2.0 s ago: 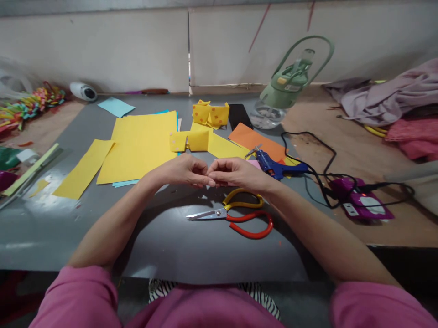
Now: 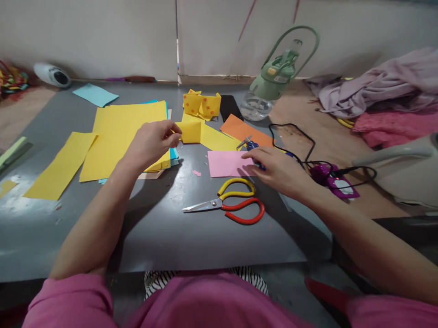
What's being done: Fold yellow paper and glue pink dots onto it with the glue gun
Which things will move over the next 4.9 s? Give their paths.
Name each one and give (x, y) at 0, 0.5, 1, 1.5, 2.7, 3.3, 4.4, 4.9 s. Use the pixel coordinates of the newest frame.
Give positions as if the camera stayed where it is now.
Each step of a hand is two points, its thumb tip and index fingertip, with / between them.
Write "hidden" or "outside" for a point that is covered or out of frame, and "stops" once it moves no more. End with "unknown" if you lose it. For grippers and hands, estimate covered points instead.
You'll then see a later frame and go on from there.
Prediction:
blue hot glue gun: (254, 149) (260, 156) (262, 158) (378, 108) (227, 150) hidden hidden hidden
folded yellow paper: (188, 132) (188, 132) (193, 138) (195, 140) (192, 149) stops
left hand: (177, 134)/(179, 138) (159, 120)/(164, 116) (174, 129)/(174, 135) (179, 132)/(177, 139) (188, 137)/(187, 145) stops
right hand: (250, 164)/(244, 160) (265, 161)/(258, 156) (276, 163)/(260, 151) (322, 134)/(318, 115) (219, 162)/(217, 161) unknown

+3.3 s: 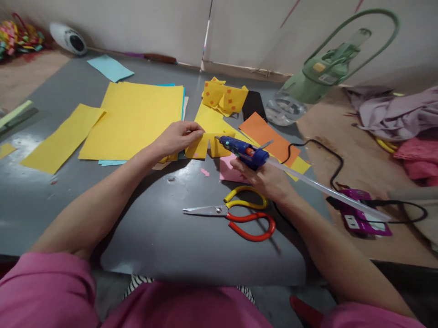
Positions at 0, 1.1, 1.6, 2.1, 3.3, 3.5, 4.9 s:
blue hot glue gun: hidden hidden hidden (249, 154) (276, 159) (267, 160) (267, 160)

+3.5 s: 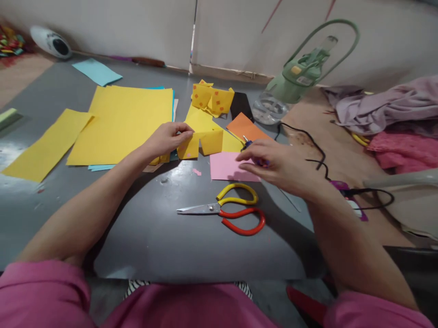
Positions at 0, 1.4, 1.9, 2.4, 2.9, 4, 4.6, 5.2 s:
folded yellow paper: (202, 142) (202, 143) (202, 143) (199, 145) (200, 146) (201, 152) (201, 151) (201, 157)
small pink paper dot: hidden hidden (208, 157) (209, 140) (209, 139) (204, 143) (203, 141) (206, 147)
left hand: (191, 133)/(192, 138) (191, 133)/(195, 136) (191, 133)/(195, 136) (194, 134)/(197, 138) (194, 134)/(198, 139) (196, 142)/(202, 143) (197, 139)/(203, 141) (199, 146)/(205, 149)
right hand: (240, 164)/(236, 163) (204, 170)/(207, 175) (209, 154)/(212, 159) (209, 138)/(211, 141) (208, 136)/(213, 138) (214, 139)/(212, 130) (203, 155)/(204, 142) (213, 159)/(209, 147)

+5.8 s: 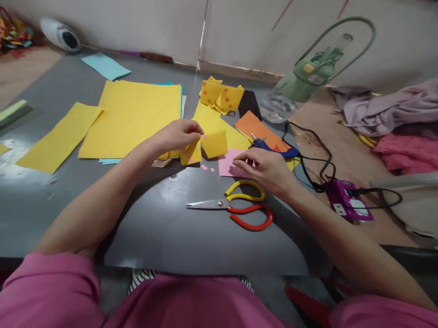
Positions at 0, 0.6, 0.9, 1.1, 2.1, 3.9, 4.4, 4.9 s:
blue hot glue gun: (268, 149) (268, 157) (270, 152) (267, 153) (245, 162) hidden (238, 163) (277, 160)
right hand: (234, 160)/(235, 164) (282, 166)/(270, 153) (278, 160)/(273, 148) unknown

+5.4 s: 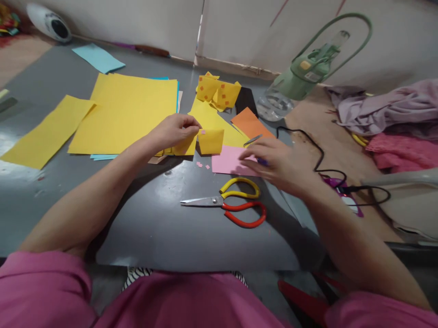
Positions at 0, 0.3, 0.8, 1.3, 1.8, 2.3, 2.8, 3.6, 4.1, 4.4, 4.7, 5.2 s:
small pink paper dot: hidden hidden (202, 164) (211, 143) (207, 141) (208, 140) (209, 144) (207, 138) stops
left hand: (197, 130)/(200, 134) (196, 127)/(199, 131) (195, 126)/(199, 130) (197, 127)/(200, 131) (197, 127)/(200, 130) (198, 127)/(200, 131) (210, 145)/(203, 141) (206, 132)/(203, 137) (205, 134)/(203, 138) stops
right hand: (243, 160)/(240, 161) (205, 161)/(204, 164) (204, 164)/(204, 168) (215, 141)/(213, 145) (208, 136)/(209, 140) (221, 137)/(231, 134) (215, 141)/(222, 138) (219, 144)/(209, 136) (219, 145)/(208, 139) (221, 145)/(210, 138) stops

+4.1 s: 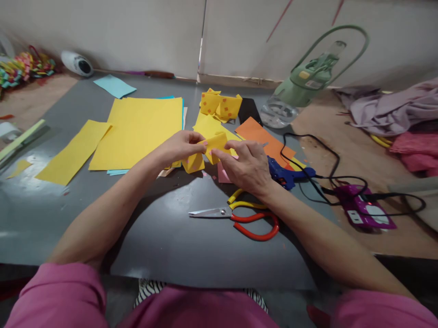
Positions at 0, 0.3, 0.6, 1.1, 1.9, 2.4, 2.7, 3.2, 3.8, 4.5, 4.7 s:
blue hot glue gun: (284, 174) (284, 174) (284, 174) (284, 174) (275, 170) (285, 171) (270, 170) (241, 174) (236, 175) stops
left hand: (209, 147)/(207, 150) (210, 149)/(208, 149) (209, 148)/(208, 151) (210, 149)/(208, 152) (201, 147)/(200, 147) (201, 146)/(199, 146) (202, 146)/(201, 145) stops
right hand: (223, 157)/(212, 151) (225, 157)/(214, 150) (225, 158)/(212, 152) (227, 158)/(214, 151) (286, 175)/(269, 163) (293, 179)/(281, 163) (258, 177)/(255, 163) (231, 180)/(236, 171) (227, 181)/(235, 176) stops

